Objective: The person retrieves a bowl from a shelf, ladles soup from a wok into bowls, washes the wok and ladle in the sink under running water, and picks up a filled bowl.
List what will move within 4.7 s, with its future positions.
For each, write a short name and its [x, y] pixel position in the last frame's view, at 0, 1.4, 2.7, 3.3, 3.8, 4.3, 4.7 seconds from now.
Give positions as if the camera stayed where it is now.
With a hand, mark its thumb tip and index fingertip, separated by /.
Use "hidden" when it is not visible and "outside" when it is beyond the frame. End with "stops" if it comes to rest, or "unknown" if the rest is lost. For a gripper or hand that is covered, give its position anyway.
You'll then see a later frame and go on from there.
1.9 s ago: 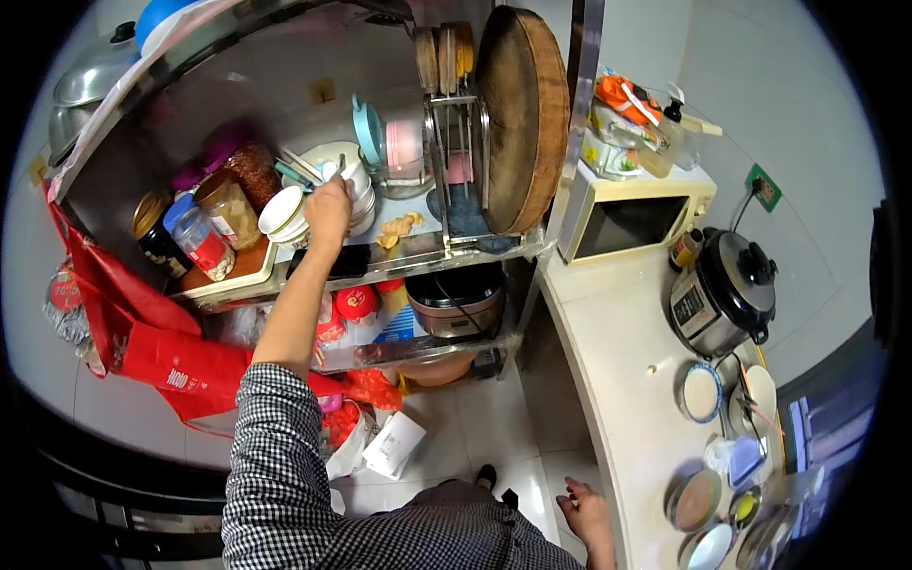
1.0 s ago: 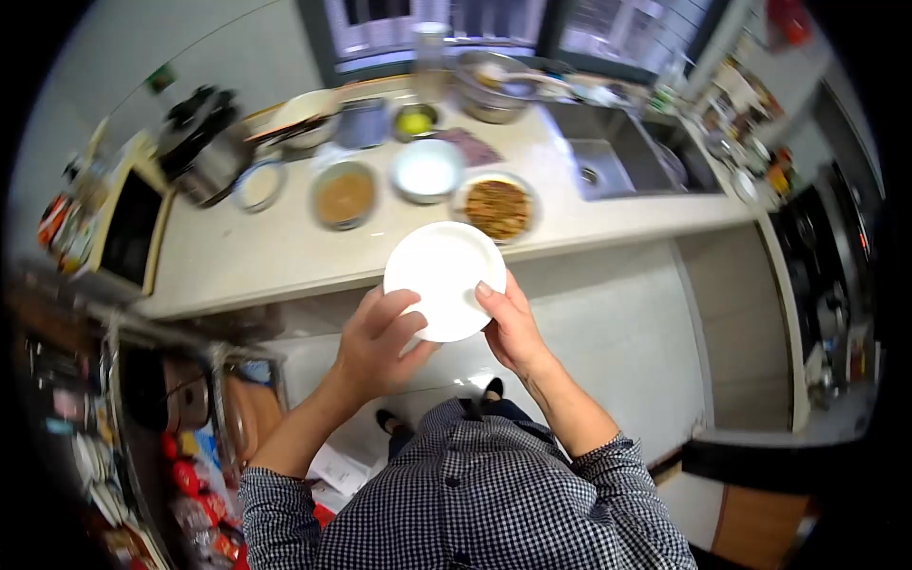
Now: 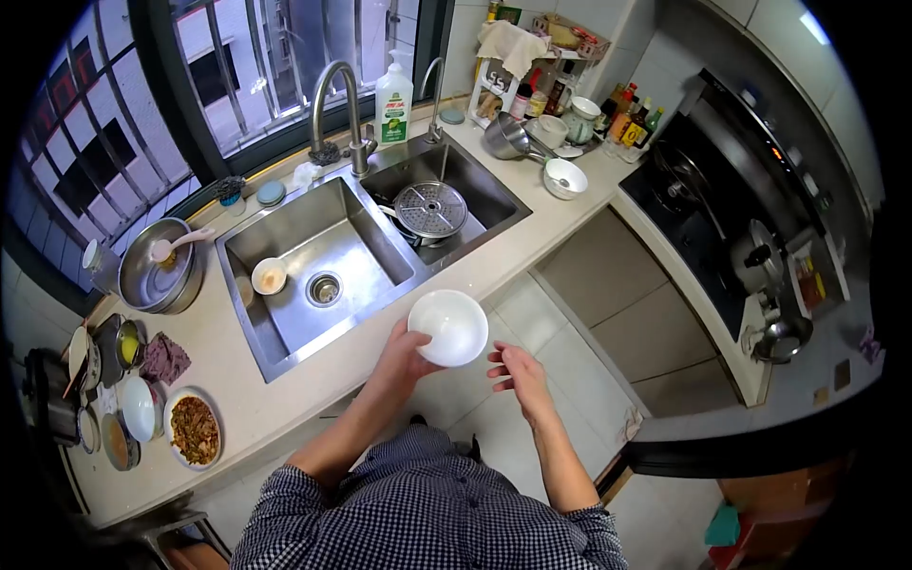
small white bowl: [447, 328] [398, 156] hidden [512, 225] [463, 245] [482, 245] [482, 240]
left hand: [427, 337]/[430, 310] [397, 159]/[393, 163] [508, 233]/[509, 223] [531, 243]/[532, 233] [474, 261]/[478, 252] [505, 268]/[506, 261] [504, 268]/[506, 262]
right hand: [507, 350]/[495, 346] [436, 131]/[433, 131] [799, 412]/[809, 425] [775, 431]/[797, 427] [806, 434]/[823, 436] [699, 441]/[707, 447] [722, 454]/[725, 463]

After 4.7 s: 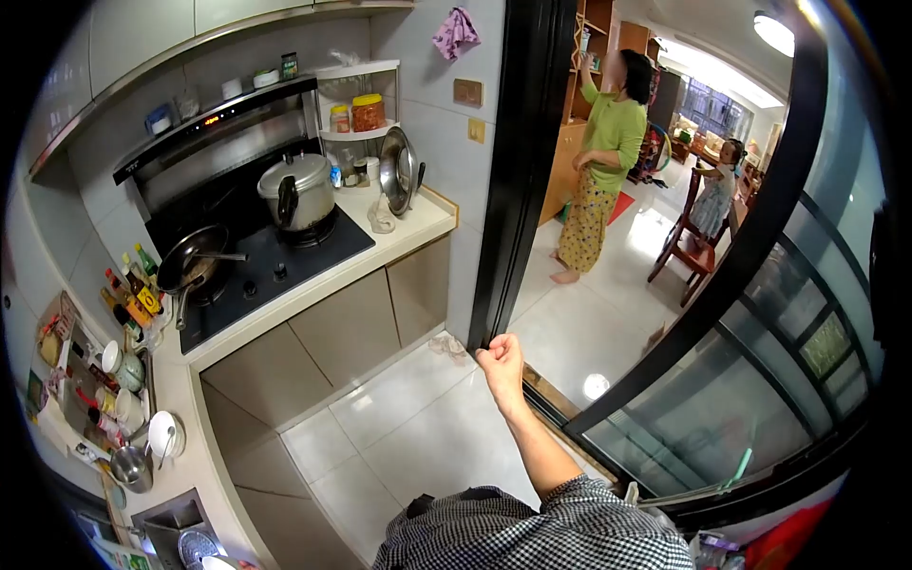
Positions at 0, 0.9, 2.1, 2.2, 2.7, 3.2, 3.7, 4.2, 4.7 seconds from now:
small white bowl: [218, 564] outside outside outside [214, 544] [203, 496] [199, 521] [193, 520] [199, 514]
left hand: [242, 550]/[237, 542] outside/[245, 567] outside/[246, 568] outside/[246, 569] [230, 546]/[225, 538] [215, 504]/[215, 499] [214, 528]/[215, 522] [206, 528]/[210, 521] [214, 521]/[211, 515]
right hand: [480, 351]/[494, 345] [507, 352]/[519, 351] [503, 308]/[515, 313] [490, 312]/[503, 316] [485, 263]/[497, 267] [475, 262]/[482, 267] [483, 270]/[487, 281] [460, 149]/[475, 137] [359, 341]/[360, 334]

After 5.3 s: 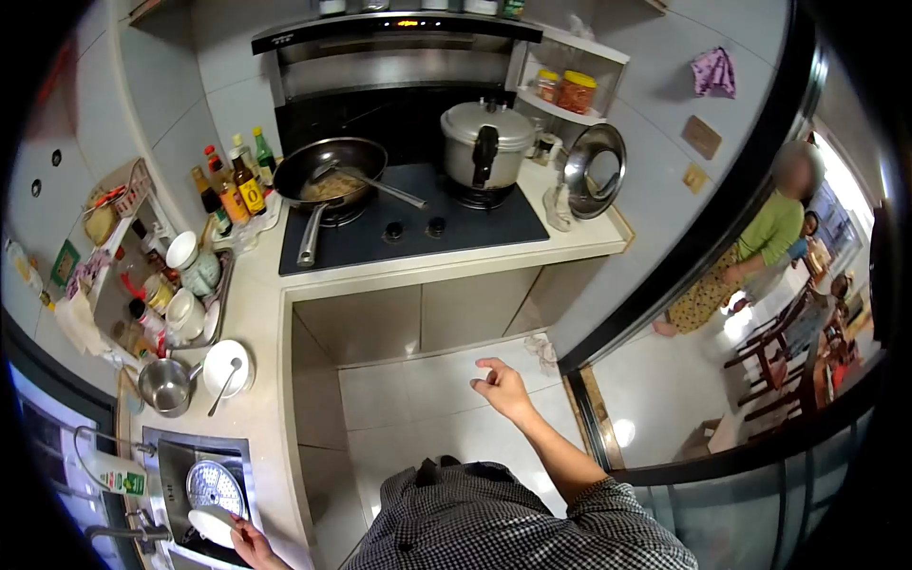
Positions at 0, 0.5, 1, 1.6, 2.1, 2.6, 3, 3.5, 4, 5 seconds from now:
small white bowl: [214, 526] [216, 489] [231, 460] [263, 425] [259, 391] [248, 356] [269, 320] [256, 310] [244, 310] [247, 310]
larger white bowl with spoon: [228, 369] [228, 369] [228, 369] [228, 369] [228, 369] [228, 369] [228, 369] [228, 369] [224, 369] [208, 391]
left hand: [229, 518]/[226, 507] [238, 499]/[231, 485] [251, 480]/[239, 464] [276, 452]/[254, 428] [268, 416]/[261, 402] [261, 374]/[249, 370] [276, 335]/[261, 335] [266, 323]/[251, 324] [240, 369]/[246, 368] [255, 325]/[253, 327]
right hand: [474, 383]/[480, 366] [693, 346]/[713, 336] [576, 361]/[587, 344] [501, 393]/[506, 369] [465, 338]/[468, 317] [403, 195]/[392, 172] [404, 199]/[393, 179] [384, 196]/[386, 187] [399, 207]/[397, 190] [366, 202]/[370, 186]

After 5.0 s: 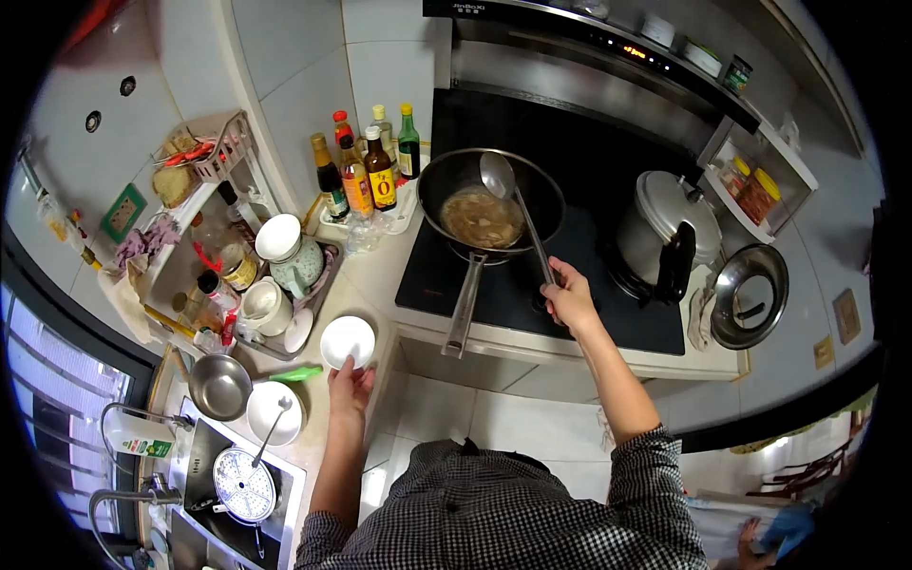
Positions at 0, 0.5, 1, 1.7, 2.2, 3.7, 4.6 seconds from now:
small white bowl: [348, 343] [345, 360] [336, 376] stops
black wok with steel handle: [490, 201] [490, 201] [490, 201] [490, 202] [490, 201] [393, 286] [268, 428]
long steel ladle: [532, 235] [516, 245] [534, 238] [571, 249] [574, 248] [515, 349] [442, 370]
left hand: [351, 360]/[347, 356] [353, 381]/[340, 366] [349, 406]/[346, 397] [450, 290]/[471, 295] [490, 285]/[500, 282] [449, 452]/[438, 437] outside/[382, 563]
right hand: [544, 288]/[550, 261] [565, 318]/[557, 286] [570, 306]/[567, 274] [616, 319]/[613, 287] [610, 317]/[612, 293] [617, 398]/[581, 369] [569, 405]/[520, 387]

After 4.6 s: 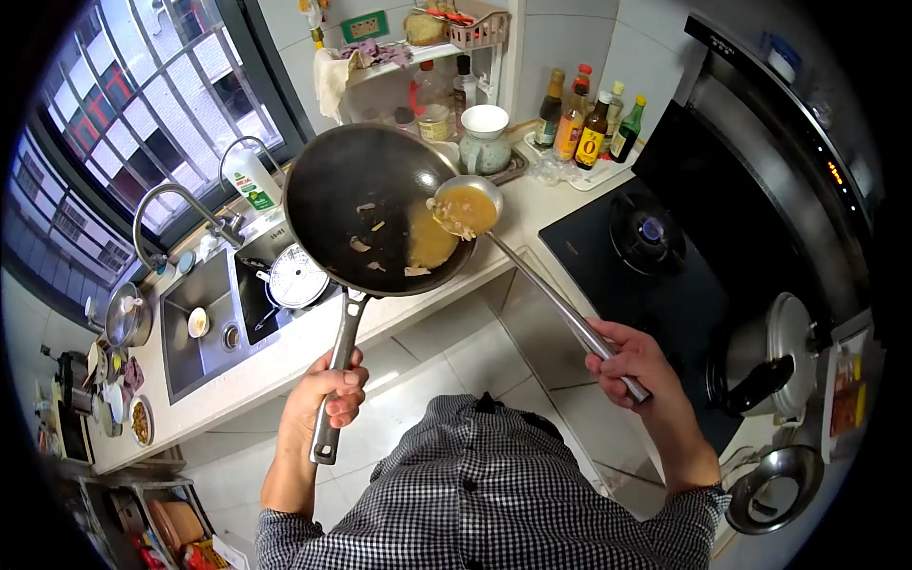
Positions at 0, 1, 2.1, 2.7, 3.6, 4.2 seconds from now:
black wok with steel handle: [379, 209] [330, 226] [340, 226] [333, 216] [342, 187] [423, 126]
long steel ladle: [539, 284] [524, 274] [502, 260] [458, 250] [433, 242] [439, 232]
left hand: [355, 379]/[352, 362] [322, 415]/[322, 395] [326, 400]/[330, 382] [315, 397]/[320, 379] [278, 359]/[287, 349] [314, 308]/[309, 302]
right hand: [612, 365]/[587, 326] [579, 346]/[564, 303] [560, 370]/[556, 326] [532, 343]/[520, 296] [503, 322]/[487, 282] [503, 316]/[493, 277]

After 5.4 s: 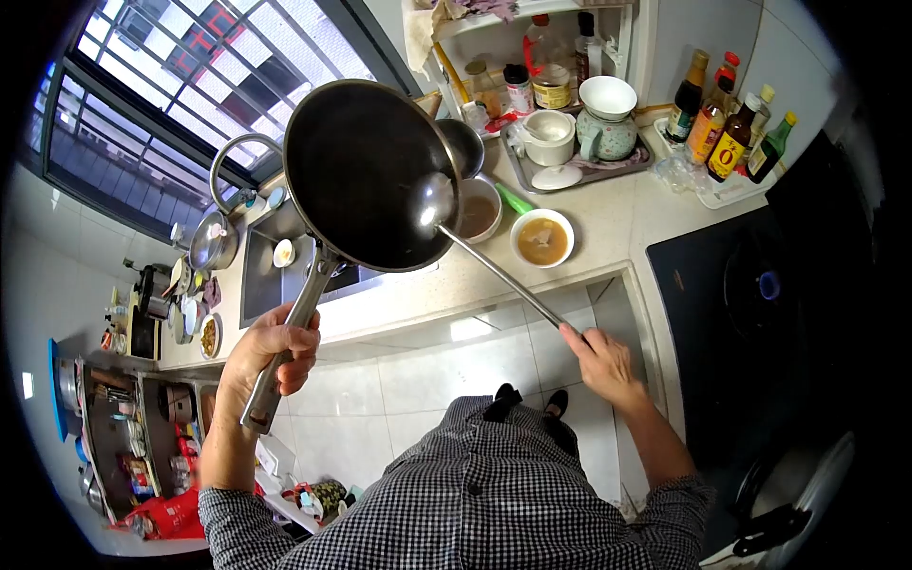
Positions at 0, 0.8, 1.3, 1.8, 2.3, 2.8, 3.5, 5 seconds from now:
black wok with steel handle: [372, 175] [367, 168] [345, 183] [248, 271] [229, 285] [273, 256] [279, 261] [279, 261]
long steel ladle: [496, 271] [498, 264] [525, 242] [321, 293] [236, 295] [280, 264] stops
left hand: [307, 337]/[313, 325] [310, 331]/[311, 320] [296, 345]/[301, 337] [233, 395]/[240, 384] [221, 350]/[226, 345] [248, 317]/[256, 313] [255, 320]/[256, 319] [311, 325]/[311, 320]
right hand: [587, 350]/[567, 328] [590, 357]/[567, 331] [614, 350]/[595, 322] [410, 384]/[391, 348] [254, 317]/[259, 309] [280, 289]/[286, 294] [507, 348]/[516, 348] [694, 396]/[704, 397]

